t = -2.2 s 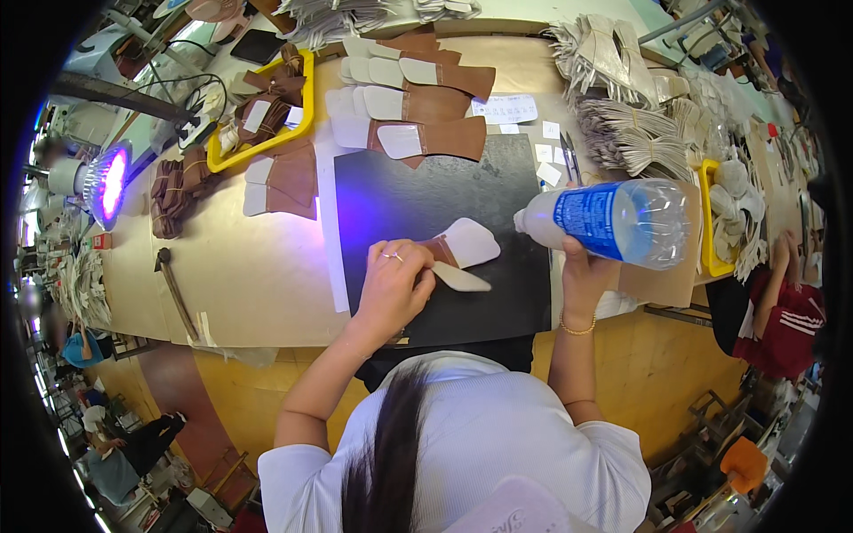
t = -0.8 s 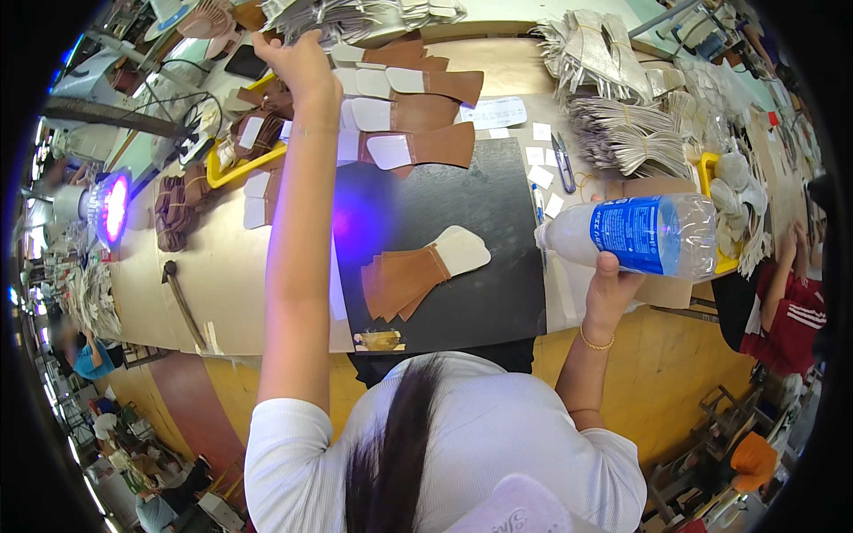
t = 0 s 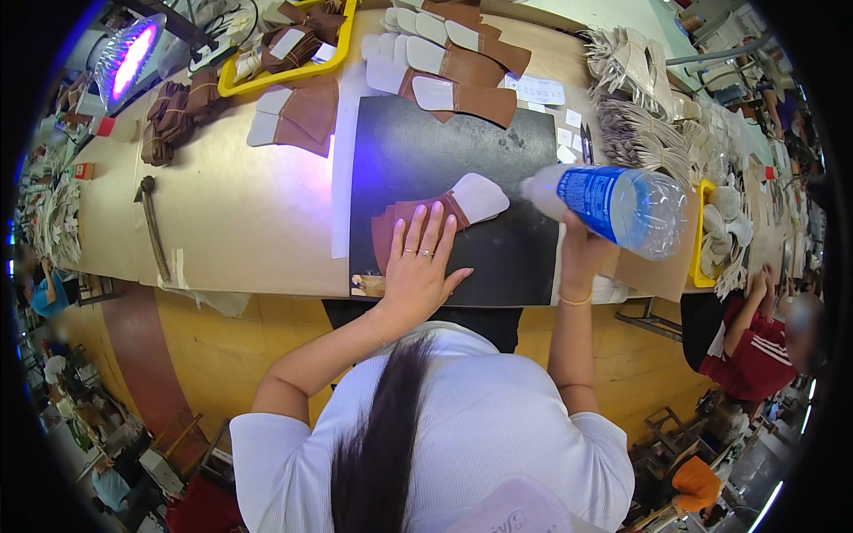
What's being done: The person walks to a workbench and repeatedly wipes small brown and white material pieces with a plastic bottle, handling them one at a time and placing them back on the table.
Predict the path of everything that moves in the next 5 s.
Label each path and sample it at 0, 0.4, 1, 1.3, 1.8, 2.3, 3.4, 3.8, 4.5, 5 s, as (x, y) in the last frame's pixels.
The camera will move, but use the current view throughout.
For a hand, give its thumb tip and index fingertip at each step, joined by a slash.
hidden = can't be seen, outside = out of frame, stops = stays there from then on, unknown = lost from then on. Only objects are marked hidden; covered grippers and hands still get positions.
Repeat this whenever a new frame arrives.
clear plastic bottle with blue label: (606, 205) (579, 162) (517, 190) (569, 161) (527, 254) (626, 220) (662, 245) (663, 229) (509, 258) (536, 211)
brown and white material piece: (453, 209) (453, 209) (453, 209) (453, 209) (453, 209) (456, 206) (502, 20) (474, 19) stops
left hand: (465, 270)/(451, 217) (470, 271)/(451, 217) (450, 236)/(444, 203) (443, 225)/(439, 198) (441, 226)/(441, 201) (445, 225)/(456, 200) (493, 9)/outside outside (446, 235)/(442, 203) (449, 233)/(443, 203)
right hand: (540, 212)/(564, 187) (523, 181)/(543, 164) (485, 204)/(517, 164) (506, 185)/(535, 157) (485, 259)/(521, 190) (585, 233)/(627, 169) (647, 254)/(660, 215) (649, 246)/(659, 194) (501, 238)/(510, 199) (488, 226)/(518, 181)

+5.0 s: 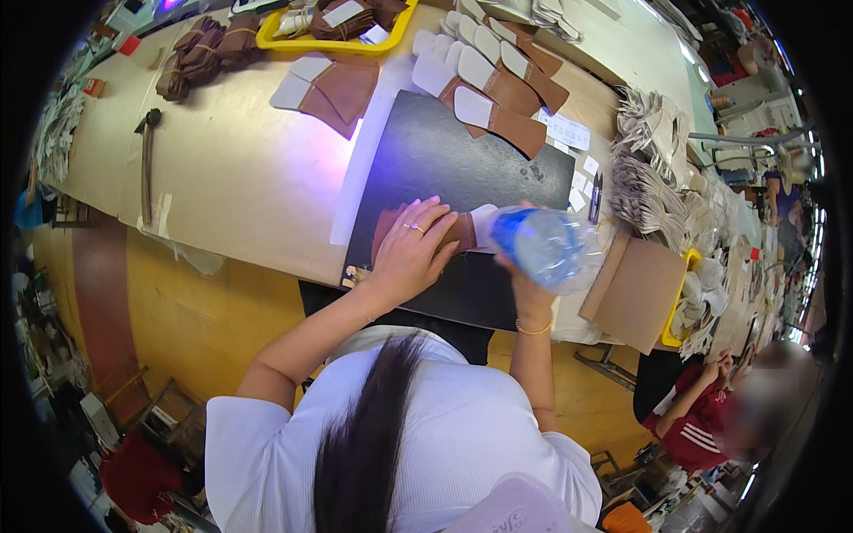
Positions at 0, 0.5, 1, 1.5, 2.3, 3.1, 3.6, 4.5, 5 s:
clear plastic bottle with blue label: (540, 244) (567, 218) (564, 221) (527, 261) (596, 244) (608, 261) (613, 260) (620, 270) (615, 276)
brown and white material piece: (464, 229) (464, 229) (464, 229) (464, 229) (465, 235) (535, 87) (518, 94) stops
left hand: (451, 245)/(453, 215) (451, 242)/(453, 215) (452, 245)/(455, 214) (459, 234)/(462, 211) (442, 244)/(463, 232) (526, 97)/(506, 53) (463, 97)/(454, 52) (454, 253)/(448, 234) (442, 245)/(444, 233)
right hand: (491, 247)/(531, 212) (517, 230)/(553, 205) (523, 232)/(551, 214) (482, 271)/(540, 221) (605, 259)/(599, 232) (618, 272)/(597, 244) (624, 275)/(603, 240) (599, 281)/(617, 252) (585, 283)/(621, 260)

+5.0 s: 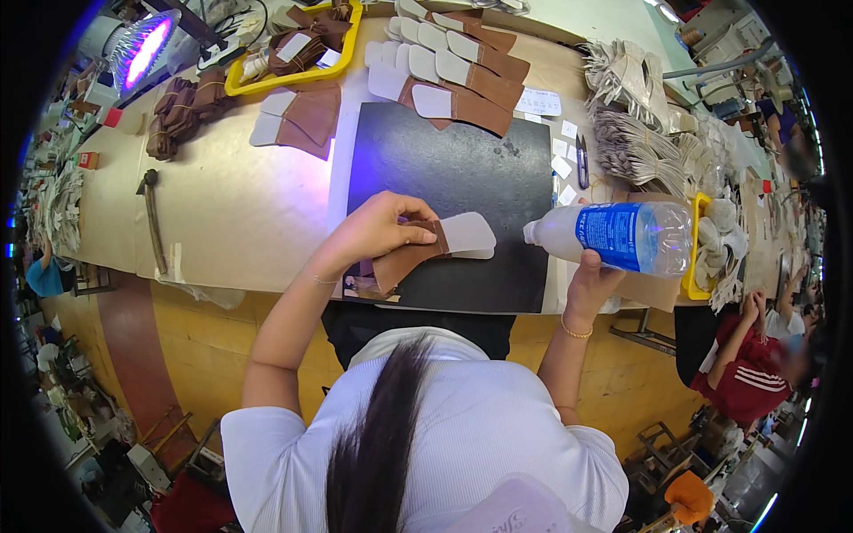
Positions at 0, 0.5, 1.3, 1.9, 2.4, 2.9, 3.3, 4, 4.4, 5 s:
clear plastic bottle with blue label: (613, 235) (492, 249) (515, 213) (539, 217) (575, 244) (622, 249) (643, 268) (578, 242) (508, 252) (534, 232)
brown and white material piece: (433, 240) (430, 251) (441, 240) (442, 237) (440, 235) (504, 136) (507, 40) (484, 56) stops
left hand: (432, 239)/(433, 228) (442, 234)/(432, 222) (442, 238)/(434, 222) (440, 240)/(433, 225) (435, 232)/(432, 224) (503, 153)/(495, 120) (518, 56)/(496, 34) (446, 195)/(458, 172) (436, 258)/(441, 240) (433, 257)/(439, 240)
right hand: (580, 248)/(618, 218) (477, 240)/(491, 203) (480, 225)/(500, 199) (498, 239)/(528, 199) (527, 250)/(570, 207) (586, 246)/(633, 222) (621, 272)/(655, 250) (533, 262)/(570, 203) (482, 255)/(499, 210) (501, 238)/(520, 207)

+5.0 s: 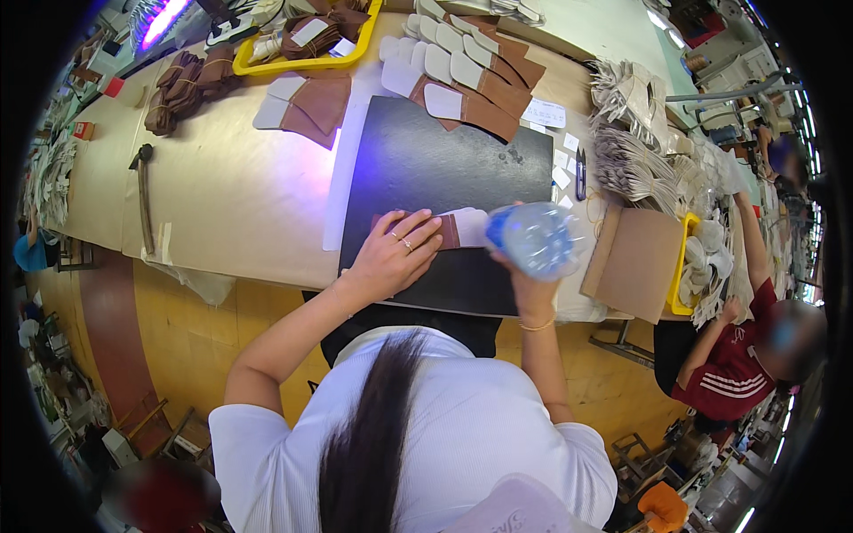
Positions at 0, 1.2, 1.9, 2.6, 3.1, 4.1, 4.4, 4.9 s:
clear plastic bottle with blue label: (533, 239) (549, 243) (578, 282) (606, 257) (619, 257) (515, 253) (493, 264) (501, 268)
brown and white material piece: (445, 232) (445, 232) (445, 232) (452, 237) (511, 116) (507, 79) stops
left hand: (430, 256)/(438, 240) (441, 248)/(439, 239) (441, 243)/(448, 221) (438, 244)/(448, 238) (513, 130)/(504, 90) (420, 249)/(430, 231) (408, 275)/(423, 252) (419, 273)/(433, 252)
right hand: (501, 242)/(521, 214) (504, 258)/(537, 229) (517, 278)/(563, 230) (578, 266)/(609, 237) (600, 263)/(615, 244) (480, 264)/(513, 211) (470, 262)/(484, 221) (481, 259)/(494, 218)

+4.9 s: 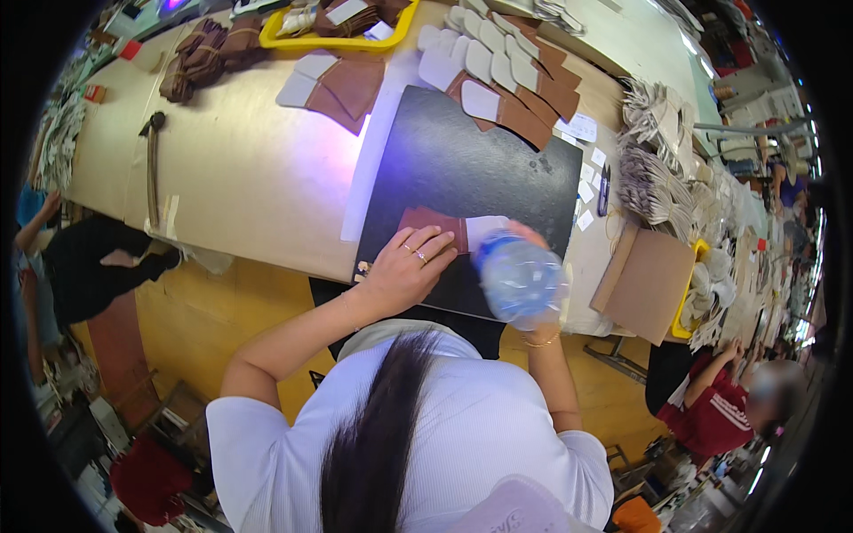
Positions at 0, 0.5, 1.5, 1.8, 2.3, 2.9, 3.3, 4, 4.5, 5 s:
clear plastic bottle with blue label: (520, 276) (519, 241) (532, 217) (451, 222) (665, 231) (669, 262) (682, 275) (680, 290) (558, 252) (578, 244)
brown and white material piece: (457, 235) (457, 235) (457, 235) (457, 235) (457, 235) (465, 230) (465, 168) (518, 105) stops
left hand: (435, 272)/(452, 252) (435, 272)/(452, 252) (436, 267)/(453, 251) (444, 260)/(452, 247) (442, 236)/(451, 216) (441, 239)/(449, 229) (461, 184)/(471, 140) (468, 58)/(445, 37) (443, 262)/(455, 244) (438, 264)/(458, 248)
right hand: (501, 265)/(519, 225) (486, 251)/(509, 215) (504, 236)/(536, 197) (466, 235)/(500, 187) (638, 227)/(654, 220) (654, 266)/(668, 242) (677, 281)/(678, 259) (679, 295)/(678, 279) (508, 255)/(542, 213) (533, 243)/(554, 212)

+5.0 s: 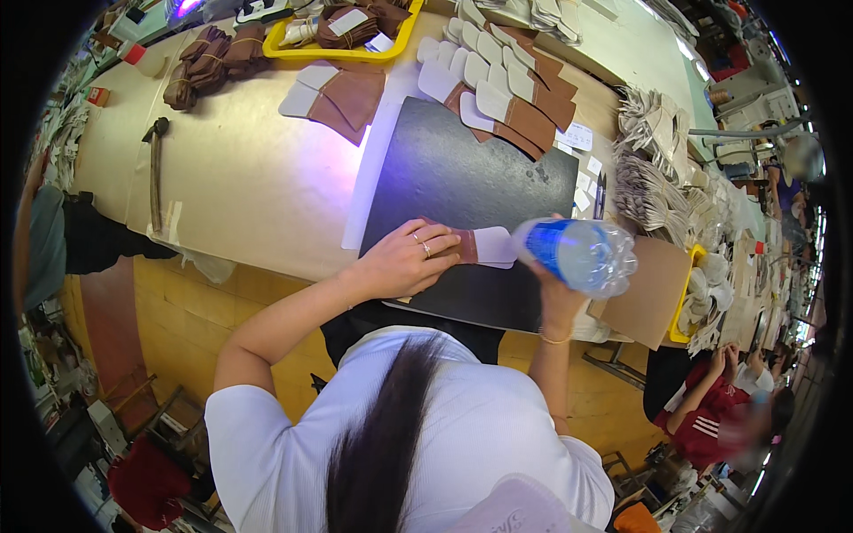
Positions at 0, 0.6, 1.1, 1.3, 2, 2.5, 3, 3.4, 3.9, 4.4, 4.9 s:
clear plastic bottle with blue label: (574, 253) (515, 239) (544, 233) (611, 246) (624, 269) (628, 255) (639, 275) (633, 260) (495, 284) (514, 257) (558, 231)
brown and white material piece: (465, 245) (465, 245) (465, 245) (465, 245) (467, 240) (510, 154) (548, 46) (540, 53) stops
left hand: (437, 272)/(457, 257) (440, 275)/(456, 259) (463, 249)/(474, 227) (466, 251)/(477, 231) (467, 255)/(480, 234) (503, 165)/(502, 116) (546, 48)/(516, 23) (513, 2)/outside (439, 283)/(457, 259) stops
right hand: (531, 252)/(552, 222) (490, 245)/(525, 218) (512, 243)/(542, 221) (566, 245)/(601, 231) (587, 269)/(615, 257) (600, 257)/(625, 244) (614, 274)/(636, 260) (606, 263)/(633, 247) (492, 273)/(509, 236) (495, 262)/(516, 230) (513, 246)/(530, 226)

